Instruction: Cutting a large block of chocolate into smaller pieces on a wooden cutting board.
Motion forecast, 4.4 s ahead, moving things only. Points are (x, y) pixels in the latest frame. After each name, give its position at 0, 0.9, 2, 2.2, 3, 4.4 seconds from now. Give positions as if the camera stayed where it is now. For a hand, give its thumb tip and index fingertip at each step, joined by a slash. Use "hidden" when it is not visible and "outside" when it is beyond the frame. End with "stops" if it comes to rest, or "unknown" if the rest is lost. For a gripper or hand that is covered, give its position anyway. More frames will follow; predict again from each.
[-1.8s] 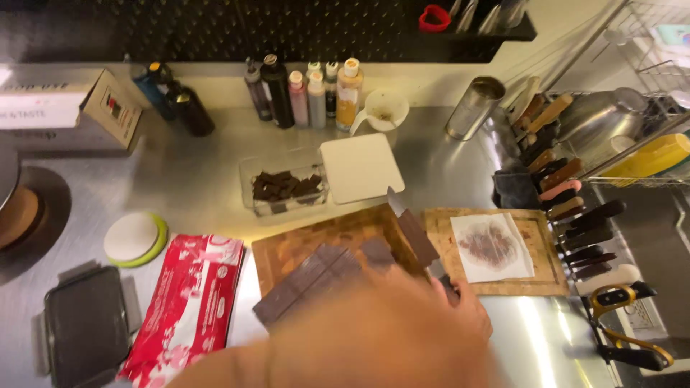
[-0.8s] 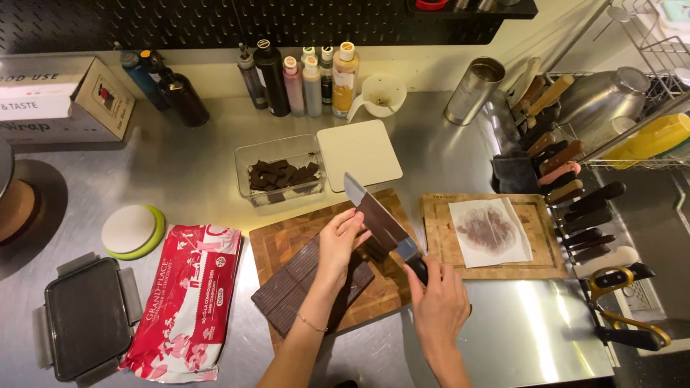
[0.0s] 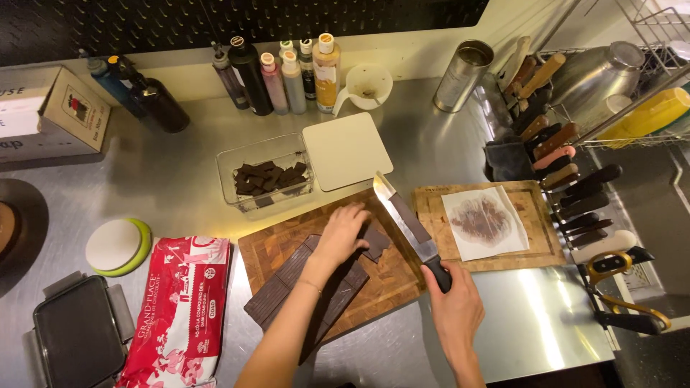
black-handled kitchen knife: (416, 236) (419, 245) (406, 241) (406, 241) (399, 241) (400, 238)
long dark chocolate strip: (409, 218) (411, 224) (394, 221) (398, 226) (379, 214) (387, 225)
left hand: (369, 242)/(362, 212) (248, 159)/(257, 174) (400, 230)/(372, 200) (395, 221)/(373, 201) (408, 241)/(402, 222) (399, 234)/(393, 227)
right hand: (427, 269)/(445, 264) (430, 280)/(448, 275) (422, 281)/(443, 271) (421, 279)/(441, 269) (413, 275)/(431, 267) (411, 271)/(431, 261)

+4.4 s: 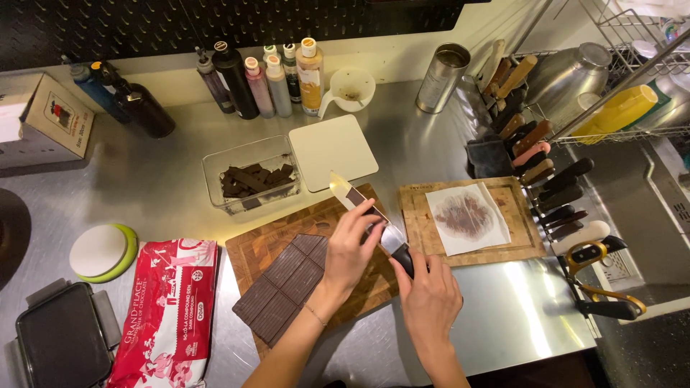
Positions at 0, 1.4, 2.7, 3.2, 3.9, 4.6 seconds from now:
black-handled kitchen knife: (383, 231) (372, 246) (385, 234) (386, 242) (406, 240) (417, 268)
left hand: (381, 225)/(375, 219) (361, 254)/(373, 230) (285, 167)/(271, 151) (343, 233)/(346, 206) (279, 180)/(274, 155) (359, 231)/(370, 218)
right hand: (394, 261)/(414, 251) (398, 276)/(413, 258) (406, 268)/(423, 255) (410, 275)/(425, 258) (425, 272)/(441, 265) (432, 292)/(431, 296)

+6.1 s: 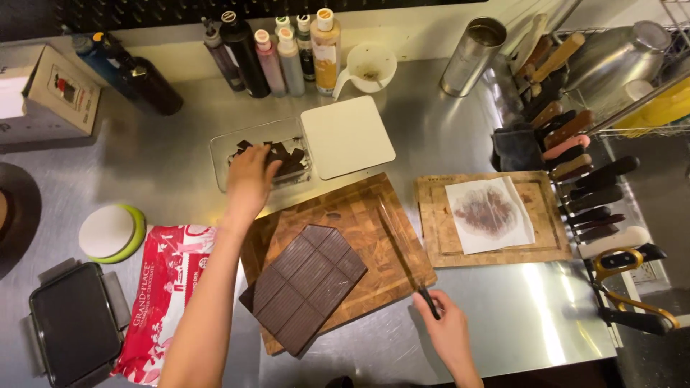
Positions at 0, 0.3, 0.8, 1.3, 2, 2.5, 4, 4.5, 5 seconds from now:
black-handled kitchen knife: (411, 267) (372, 247) (385, 235) (393, 238) (376, 236) (375, 234) (374, 239) stops
large scored dark chocolate slab: (305, 286) (305, 286) (313, 281) (329, 271) stops
left hand: (274, 162)/(265, 151) (227, 309)/(232, 304) (249, 268)/(244, 269) (301, 217)/(256, 201) (353, 169)/(350, 168) (360, 171)/(355, 161) (357, 171)/(348, 153) (358, 173)/(351, 158) (360, 171)/(349, 152)
right hand: (418, 298)/(422, 297) (377, 276)/(379, 274) (383, 260)/(376, 266) (409, 269)/(417, 271) (398, 252)/(419, 252) (398, 250)/(415, 252) (398, 258)/(419, 260) (396, 256)/(418, 258) (399, 261)/(418, 265)

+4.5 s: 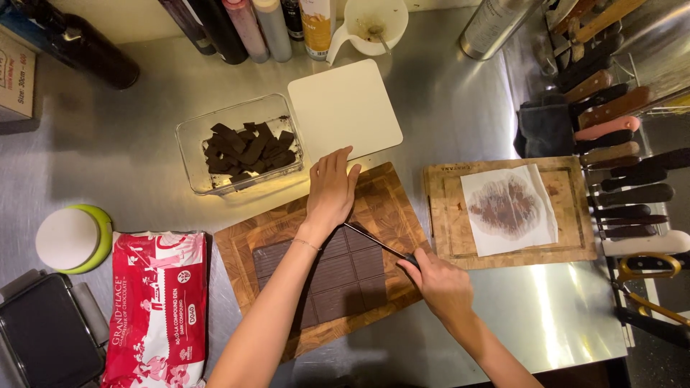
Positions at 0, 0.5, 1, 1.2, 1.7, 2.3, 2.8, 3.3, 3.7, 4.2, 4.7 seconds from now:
black-handled kitchen knife: (375, 241) (376, 248) (374, 244) (373, 243) (369, 243) (370, 246) (368, 242) (378, 236) (427, 246) (466, 255) (462, 248)
left hand: (358, 169)/(349, 149) (360, 169)/(347, 144) (356, 167)/(346, 146) (354, 167)/(345, 147) (353, 170)/(343, 149) (352, 169)/(338, 145) (351, 170)/(342, 149) (312, 189)/(317, 171) (359, 256)/(343, 229) (361, 261)/(363, 231) (350, 206)/(346, 192)
right hand: (399, 262)/(423, 265) (402, 268)/(424, 272) (399, 267)/(422, 269) (397, 265)/(421, 269) (395, 266)/(417, 269) (395, 269)/(418, 273) (392, 264)/(416, 267) (405, 262)/(426, 262) (445, 277)/(452, 280) (480, 303)/(474, 307) (479, 297)/(470, 302)

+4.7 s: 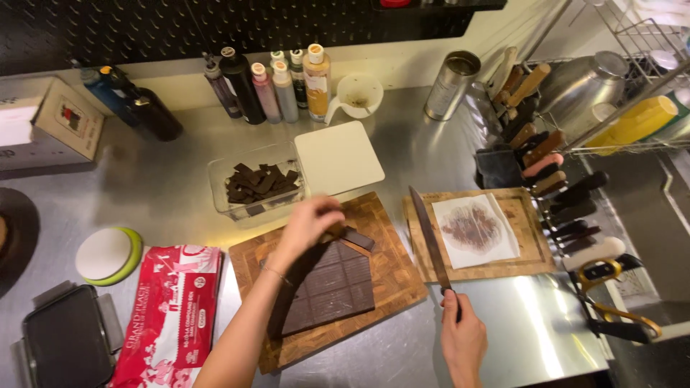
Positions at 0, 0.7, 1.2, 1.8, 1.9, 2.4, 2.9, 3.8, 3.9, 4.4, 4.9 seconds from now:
black-handled kitchen knife: (434, 254) (442, 254) (442, 254) (423, 267) (401, 270) (366, 268) (372, 266) stops
left hand: (340, 216)/(337, 207) (368, 246)/(368, 229) (357, 228)/(360, 214) (255, 166)/(252, 163) (285, 190)/(283, 183) (370, 203)/(362, 193) (376, 210)/(367, 191) (379, 213)/(370, 191) (379, 213)/(370, 190) (382, 209)/(372, 183) (380, 213)/(371, 190)
right hand: (451, 293)/(447, 303) (456, 291)/(447, 306) (456, 293)/(446, 307) (438, 293)/(436, 301) (417, 292)/(427, 305) (382, 289)/(398, 298) (384, 284)/(402, 293) (386, 286)/(404, 297) (386, 286)/(404, 297) (387, 289)/(404, 303) (386, 290)/(404, 303)

